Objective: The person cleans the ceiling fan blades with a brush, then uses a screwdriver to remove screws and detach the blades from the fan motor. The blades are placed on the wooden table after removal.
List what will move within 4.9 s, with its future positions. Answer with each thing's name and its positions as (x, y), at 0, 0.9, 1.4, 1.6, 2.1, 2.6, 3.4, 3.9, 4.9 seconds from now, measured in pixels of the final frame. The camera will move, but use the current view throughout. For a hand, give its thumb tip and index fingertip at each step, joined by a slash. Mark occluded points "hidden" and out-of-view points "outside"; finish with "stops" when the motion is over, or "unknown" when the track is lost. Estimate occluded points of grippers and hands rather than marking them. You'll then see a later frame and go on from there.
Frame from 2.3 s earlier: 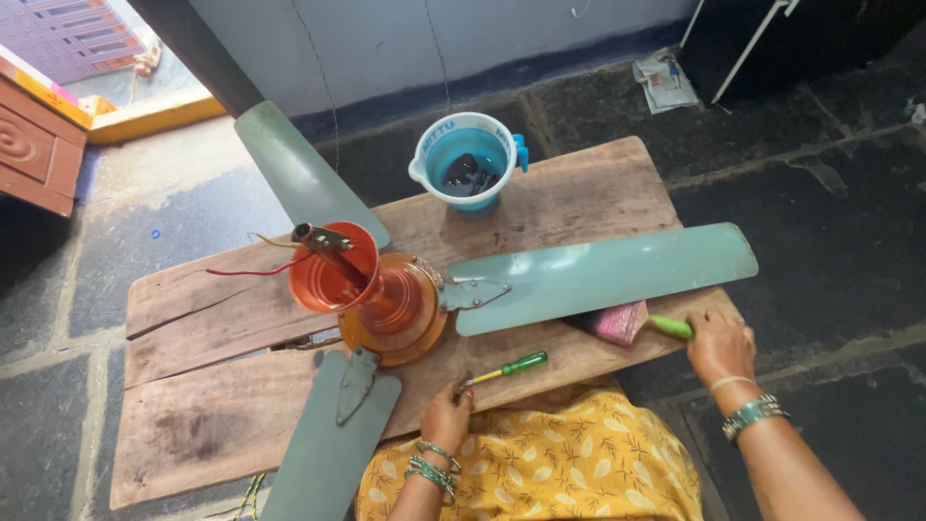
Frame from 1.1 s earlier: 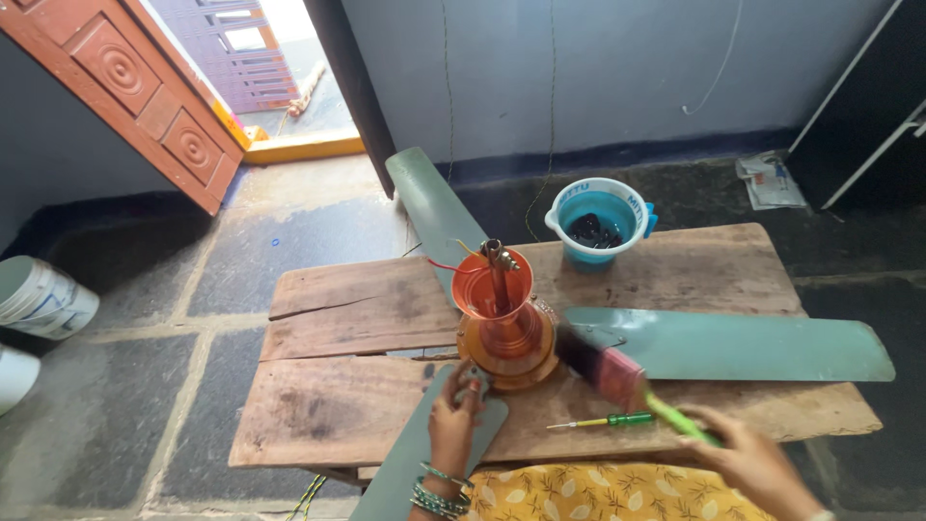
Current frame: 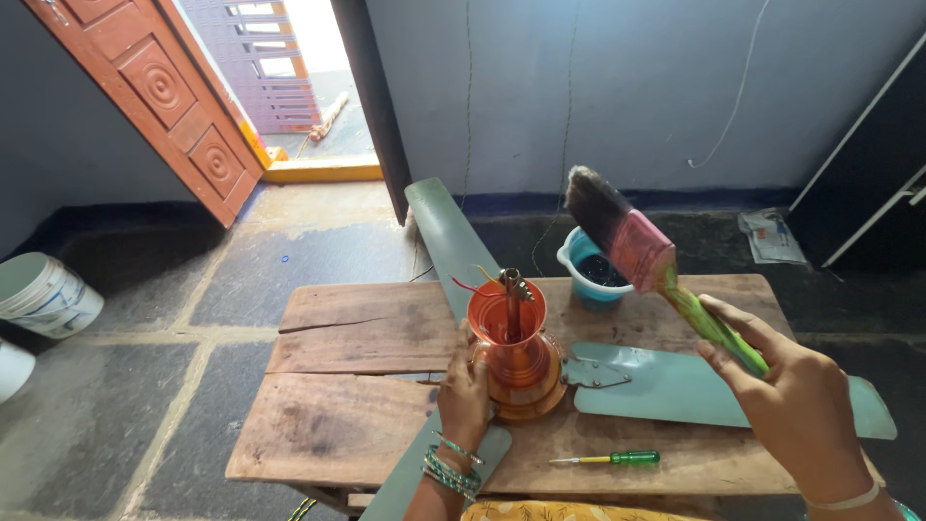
paintbrush with pink band and green handle: (651, 260) (657, 327) (586, 323) (579, 323) (576, 310) (544, 299) (559, 305) (537, 314) (673, 330)
orange fan canopy cup: (506, 313) (506, 313) (506, 313) (506, 313) (500, 314) (503, 313) (500, 317) (500, 307) (490, 299)
left hand: (484, 351)/(462, 319) (502, 302)/(491, 286) (499, 280)/(486, 250) (490, 290)/(480, 257) (485, 311)/(467, 284) (457, 325)/(450, 307) (477, 335)/(467, 314) (477, 336)/(485, 338) (465, 322)/(472, 318)
right hand: (701, 346)/(712, 303) (711, 389)/(718, 367) (640, 384)/(637, 349) (638, 384)/(634, 355) (638, 344)/(621, 317) (538, 299)/(547, 286) (588, 304)/(590, 287) (551, 318)/(556, 301) (759, 333)/(759, 322)

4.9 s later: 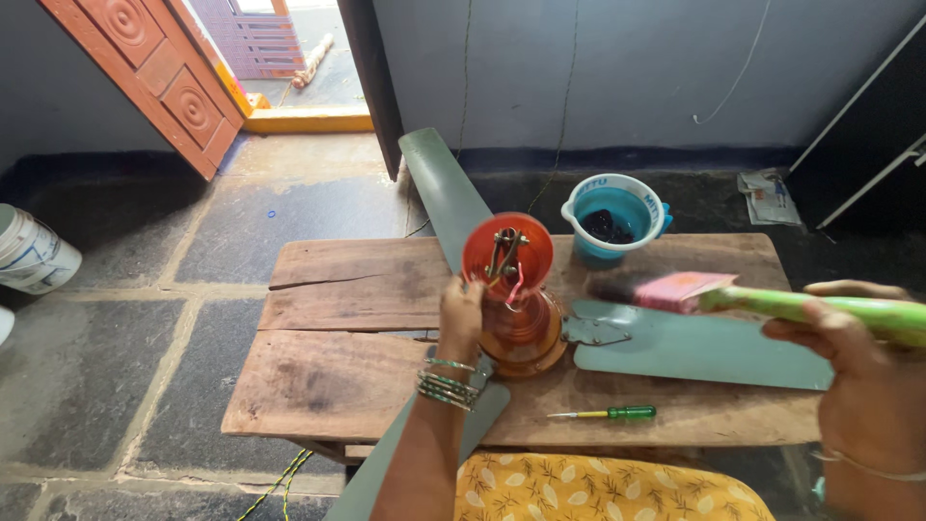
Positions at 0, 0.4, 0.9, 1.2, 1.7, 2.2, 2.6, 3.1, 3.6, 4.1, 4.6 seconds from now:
paintbrush with pink band and green handle: (716, 297) (609, 298) (592, 306) (610, 344) (637, 423) (605, 437) (594, 407) (588, 376) (590, 373) (847, 406) (695, 359)
orange fan canopy cup: (508, 256) (519, 227) (518, 226) (512, 225) (517, 234) stops
left hand: (480, 279)/(486, 275) (484, 251)/(495, 246) (482, 249)/(495, 249) (473, 250)/(488, 252) (531, 356)/(543, 341) (565, 391)/(554, 383) (560, 372)/(563, 370) (501, 354)/(507, 347) (529, 398)/(523, 362) (546, 389)/(539, 353) (560, 393)/(559, 356)
right hand: (816, 305)/(817, 293) (677, 337)/(677, 318) (641, 340)/(644, 319) (664, 351)/(660, 339) (591, 362)/(572, 352) (611, 419)/(623, 402) (617, 400)/(622, 369) (607, 413)/(620, 409) (629, 427)/(626, 398) (830, 440)/(836, 432) (715, 402)/(720, 383)

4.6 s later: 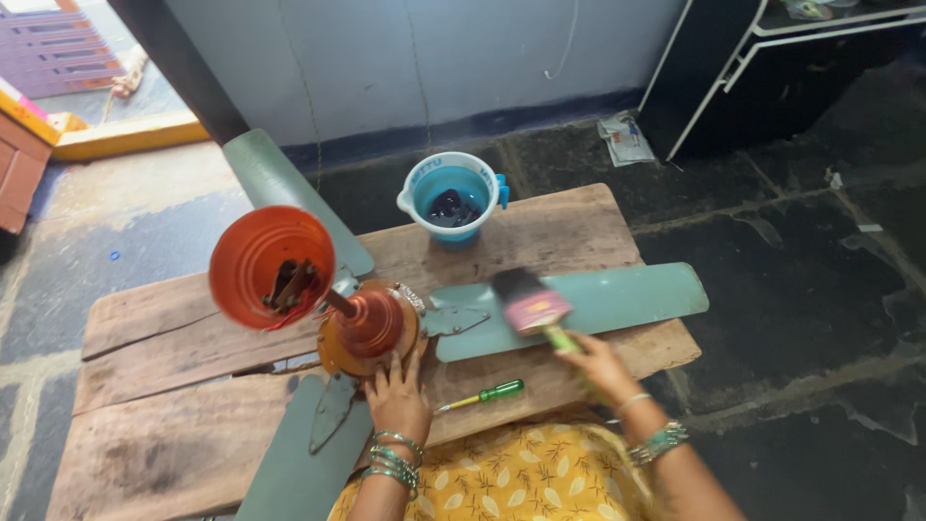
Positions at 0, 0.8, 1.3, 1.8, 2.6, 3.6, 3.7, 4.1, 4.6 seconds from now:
paintbrush with pink band and green handle: (541, 317) (481, 341) (411, 408) (298, 476) outside (405, 411) (420, 394) (363, 394) (429, 384)
ceiling fan with three pale green blades: (370, 329) (370, 329) (370, 329) (390, 321) (369, 334) (376, 327) (374, 328) (365, 321) (376, 334)
left hand: (422, 388)/(414, 351) (409, 402)/(399, 360) outside/(266, 473) outside outside outside outside (255, 469)/(230, 447) (310, 444)/(291, 415)
right hand: (562, 354)/(567, 333) (502, 382)/(503, 354) (449, 447)/(446, 418) (345, 510)/(335, 465) outside (459, 437)/(460, 406) (468, 421)/(475, 393) (424, 420)/(416, 389) (481, 401)/(476, 374)

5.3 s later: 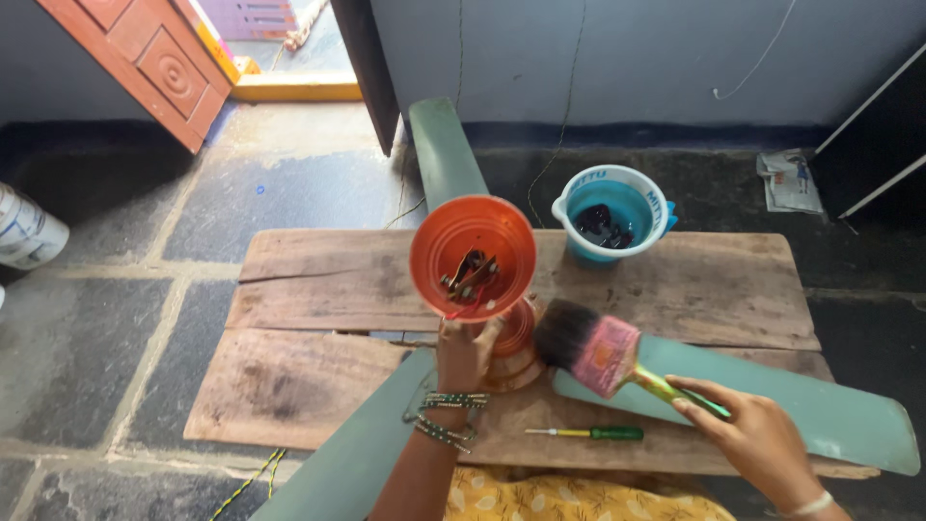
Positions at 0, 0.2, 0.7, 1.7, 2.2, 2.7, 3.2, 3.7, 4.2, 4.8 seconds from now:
paintbrush with pink band and green handle: (616, 362) (648, 306) (545, 274) (475, 180) (444, 172) (452, 187) (638, 309) (770, 266) (775, 283) (773, 288)
left hand: (501, 320)/(484, 308) (513, 304)/(496, 288) (426, 295)/(417, 270) (443, 297)/(446, 293) unknown
right hand: (674, 403)/(675, 387) (689, 356)/(695, 336) (594, 297)/(588, 276) (495, 215)/(497, 195) (463, 189)/(463, 174) (476, 209)/(472, 190) (695, 339)/(688, 322) (782, 315)/(794, 293) (762, 348)/(768, 326) (615, 451)/(606, 431)

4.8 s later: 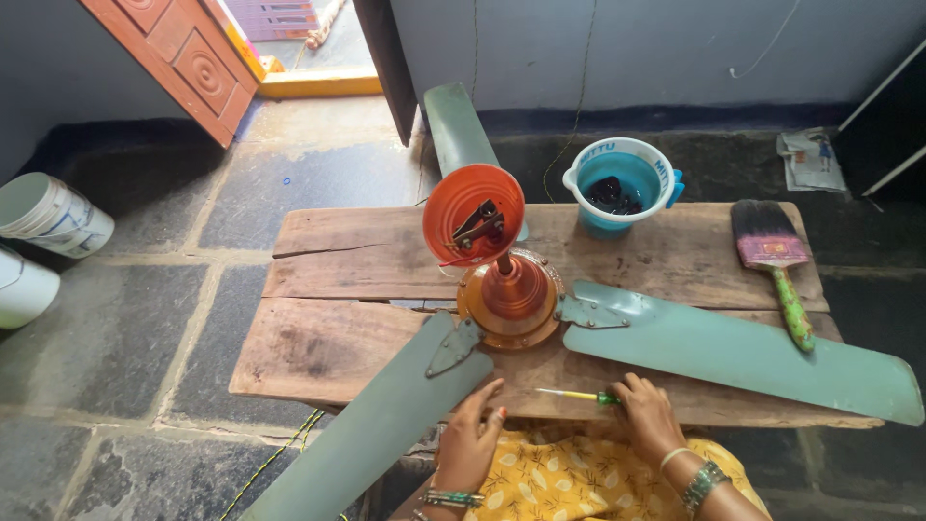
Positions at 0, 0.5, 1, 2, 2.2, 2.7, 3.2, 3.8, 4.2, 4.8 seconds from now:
green and yellow screwdriver: (595, 397) (585, 432) (634, 449) outside outside (919, 453) outside (877, 472) (872, 471) (873, 494)
ceiling fan with three pale green blades: (509, 298) (509, 298) (509, 298) (509, 298) (509, 298) (471, 303) (482, 304) (524, 297) stops
left hand: (503, 410)/(497, 377) (524, 403)/(534, 419) (545, 415)/(550, 434) (715, 488)/(708, 505) (668, 450)/(674, 460) (556, 369)/(547, 368) (573, 378)/(570, 375) (737, 497)/(743, 510) (732, 481)/(731, 509) (721, 471)/(727, 481)
right hand: (619, 408)/(611, 391) (618, 448)/(606, 418) (654, 467)/(644, 438) (879, 503)/(849, 485) (922, 476)/(897, 469) (909, 420)/(907, 421) (923, 497)/(925, 493) outside/(858, 439) (886, 452)/(868, 427) (876, 481)/(866, 485)

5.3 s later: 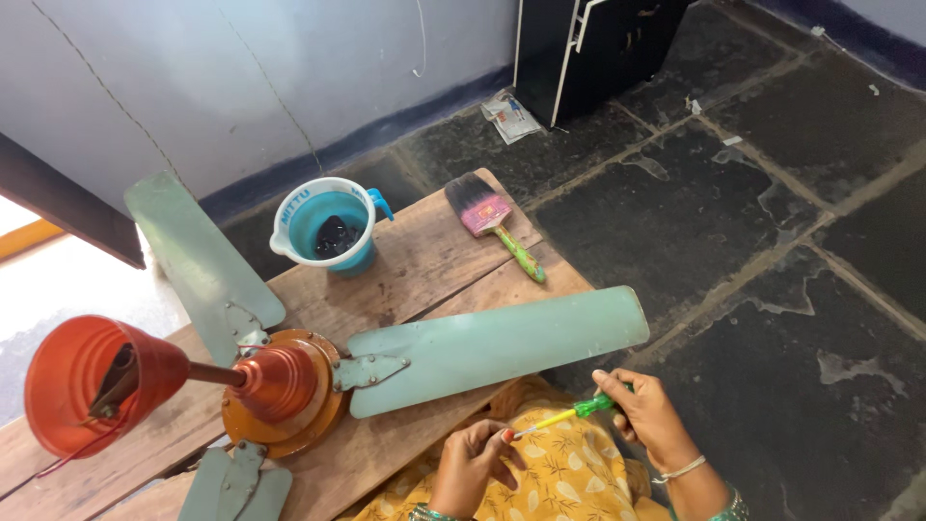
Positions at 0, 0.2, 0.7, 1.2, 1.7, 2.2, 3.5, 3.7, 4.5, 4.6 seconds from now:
green and yellow screwdriver: (572, 412) (552, 409) (436, 393) (404, 359) (378, 370) (358, 373) (351, 378) (383, 364) (446, 354) (445, 355)
left hand: (506, 428)/(512, 443) (487, 424)/(482, 445) (361, 411)/(379, 427) (330, 448)/(326, 425) (345, 458)/(343, 421) (343, 458)/(344, 424) (349, 409)/(345, 391) (353, 398)/(354, 375) (360, 395)/(362, 386) (359, 395)/(362, 387)
right hand: (597, 377)/(600, 399) (583, 375)/(579, 393) (459, 376)/(458, 380) (418, 351)/(423, 350) (383, 360)/(397, 358) (354, 365)/(375, 358) (368, 379)/(359, 369) (412, 364)/(388, 356) (470, 367)/(456, 354) (468, 369)/(455, 357)

